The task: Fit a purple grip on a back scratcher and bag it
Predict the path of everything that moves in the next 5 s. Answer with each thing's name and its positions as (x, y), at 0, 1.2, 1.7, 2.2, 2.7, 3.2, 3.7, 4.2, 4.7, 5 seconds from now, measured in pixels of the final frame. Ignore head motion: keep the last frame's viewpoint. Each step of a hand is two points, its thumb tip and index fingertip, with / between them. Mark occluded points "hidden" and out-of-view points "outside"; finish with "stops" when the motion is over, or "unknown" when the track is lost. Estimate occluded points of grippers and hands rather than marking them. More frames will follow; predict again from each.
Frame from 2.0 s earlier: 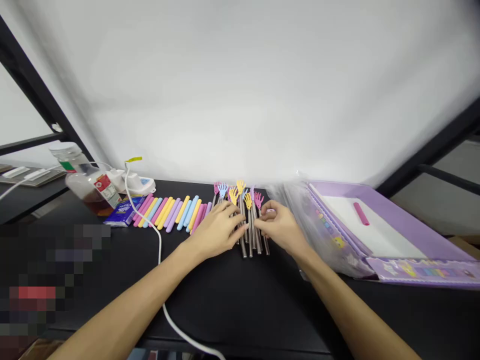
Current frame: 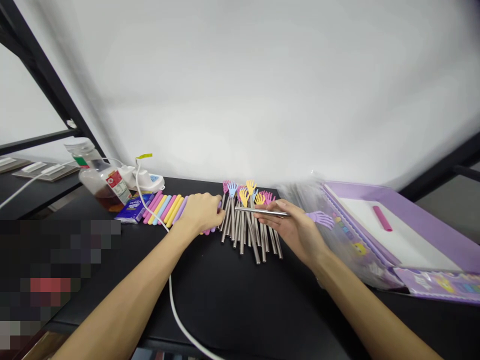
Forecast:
metal back scratcher with purple claw: (283, 214) (302, 204) (307, 211) (306, 214) (305, 211) (315, 210) (307, 219) (311, 195) (309, 199) (307, 200)
purple grip: (218, 212) (244, 206) (240, 210) (239, 219) (236, 215) (243, 215) (245, 222) (254, 201) (255, 204) (258, 206)
left hand: (219, 209)/(216, 208) (257, 207)/(253, 205) (255, 213)/(256, 206) (257, 224)/(257, 220) (254, 223)/(256, 214) (229, 177)/(260, 196) (241, 191)/(260, 218) (248, 205)/(249, 201) (251, 207)/(251, 206) (254, 208)/(253, 217)
right hand: (277, 202)/(272, 209) (297, 197)/(297, 197) (305, 191)/(298, 207) (302, 192)/(295, 213) (301, 188)/(293, 207) (312, 188)/(310, 209) (302, 195)/(298, 217) (325, 179)/(312, 192) (321, 185)/(302, 198) (320, 185)/(299, 198)

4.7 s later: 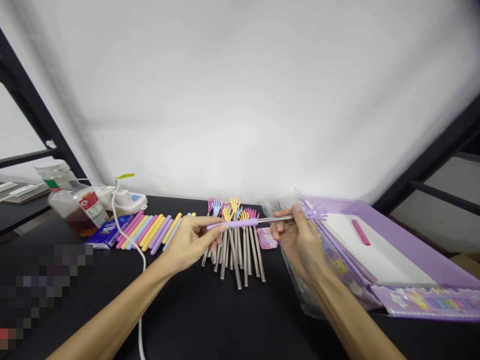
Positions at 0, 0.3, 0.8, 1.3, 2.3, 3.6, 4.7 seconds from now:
metal back scratcher with purple claw: (283, 218) (281, 219) (282, 218) (285, 219) (280, 214) (260, 244) (260, 240)
purple grip: (233, 224) (235, 227) (236, 225) (240, 227) (236, 225) (216, 250) (221, 244)
left hand: (228, 227)/(231, 225) (232, 229)/(232, 238) (232, 229)/(233, 230) (228, 233)/(232, 234) (230, 230)/(231, 224) (199, 199)/(228, 219) (216, 203)/(233, 222)
right hand: (294, 204)/(278, 217) (292, 204)/(275, 217) (285, 204)/(278, 212) (285, 211)/(284, 216) (300, 199)/(297, 205) (266, 242)/(264, 245) (264, 238)/(263, 237)

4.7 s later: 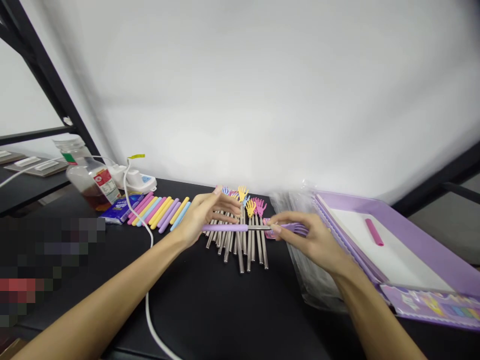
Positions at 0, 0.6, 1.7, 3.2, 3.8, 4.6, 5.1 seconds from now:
metal back scratcher with purple claw: (266, 228) (253, 218) (288, 199) (261, 209) (257, 205) (293, 203) (284, 200)
purple grip: (226, 228) hidden (165, 183) hidden hidden (167, 181) hidden
left hand: (223, 187)/(240, 208) (245, 220)/(249, 217) (192, 188)/(197, 192) (244, 213)/(248, 202) (228, 206)/(225, 205) (193, 188)/(198, 189) (224, 204)/(228, 196)
right hand: (270, 226)/(269, 226) (261, 214)/(264, 212) (390, 199)/(377, 209) (276, 210)/(277, 209) (285, 203)/(289, 208) (427, 223)/(413, 221) (333, 193)/(332, 203)

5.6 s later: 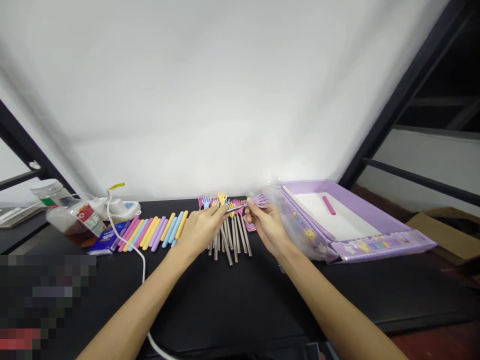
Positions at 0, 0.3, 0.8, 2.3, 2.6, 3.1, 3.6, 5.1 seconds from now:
metal back scratcher with purple claw: (236, 209) (255, 196) (259, 196) (232, 213) (231, 215) (233, 213) (223, 199) (235, 209)
purple grip: hidden hidden hidden hidden hidden hidden (219, 240) (268, 211)
clear plastic bag: hidden hidden hidden hidden hidden (285, 225) (205, 211) (175, 210)
left hand: (229, 215)/(228, 211) (208, 210)/(213, 204) (187, 203)/(190, 203) (218, 222)/(223, 215) (219, 223)/(223, 218) (223, 223)/(227, 217) (227, 213)/(234, 211) (186, 198)/(177, 193)
right hand: (245, 200)/(245, 206) (290, 181)/(291, 191) (319, 180)/(313, 187) (248, 205)/(247, 200) (274, 202)/(275, 195) (282, 202)/(280, 197) (229, 233)/(220, 230) (263, 210)/(263, 212)

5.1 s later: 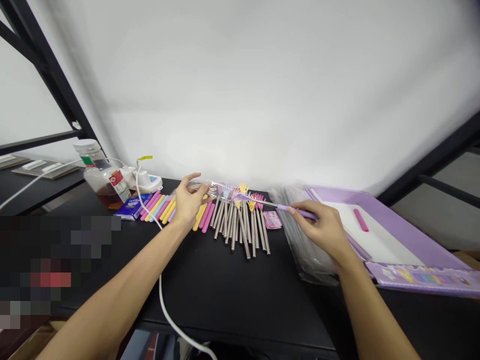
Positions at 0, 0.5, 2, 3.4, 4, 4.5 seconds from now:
metal back scratcher with purple claw: (259, 202) (257, 202) (218, 190) (228, 199) (224, 192) (228, 191)
purple grip: (297, 212) (296, 211) (246, 213) (248, 224) (244, 219) (246, 224)
clear plastic bag: (199, 191) (202, 193) (217, 188) (229, 200) (224, 192) (230, 195)
left hand: (212, 182)/(202, 174) (218, 185)/(207, 177) (246, 204)/(244, 194) (249, 210)/(241, 185) (262, 236)/(251, 204) (259, 243)/(255, 202)
right hand: (291, 209)/(290, 212) (286, 211)/(286, 210) (262, 225)/(275, 212) (258, 239)/(262, 238) (254, 225)/(256, 215) (254, 231)/(263, 235)

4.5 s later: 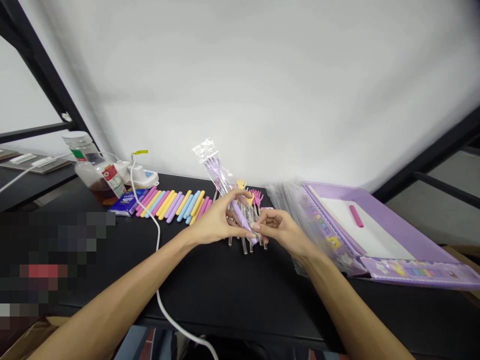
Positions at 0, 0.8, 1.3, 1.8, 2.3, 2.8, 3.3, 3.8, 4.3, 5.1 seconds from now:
metal back scratcher with purple claw: (225, 187) (220, 188) (219, 187) (233, 219) (238, 248) (237, 264) (237, 268) (236, 271) (238, 268) (237, 267)
purple grip: (244, 220) (242, 217) (239, 218) (238, 262) (240, 300) (234, 321) stops
clear plastic bag: (227, 191) (223, 191) (224, 193) (242, 239) (245, 279) (241, 289) (241, 288) (241, 288) (243, 285) (242, 284)
small pink label card: hidden hidden hidden hidden (268, 214) (272, 209) (264, 181) (240, 208) (239, 209) (242, 204)
left hand: (256, 239)/(253, 198) (247, 212)/(245, 193) (232, 185)/(188, 157) (245, 203)/(236, 187) (250, 241)/(244, 210) (240, 212)/(242, 210) (237, 206)/(240, 205) (236, 202)/(231, 199) (234, 191)/(235, 198) (238, 196)/(237, 193)
right hand: (251, 227)/(260, 231) (253, 236)/(252, 204) (252, 240)/(249, 207) (268, 210)/(268, 217) (267, 218)/(267, 212) (277, 208)/(270, 205) (270, 187)/(266, 184) (247, 215)/(243, 207) (248, 210)/(244, 208) (253, 205)/(248, 198)

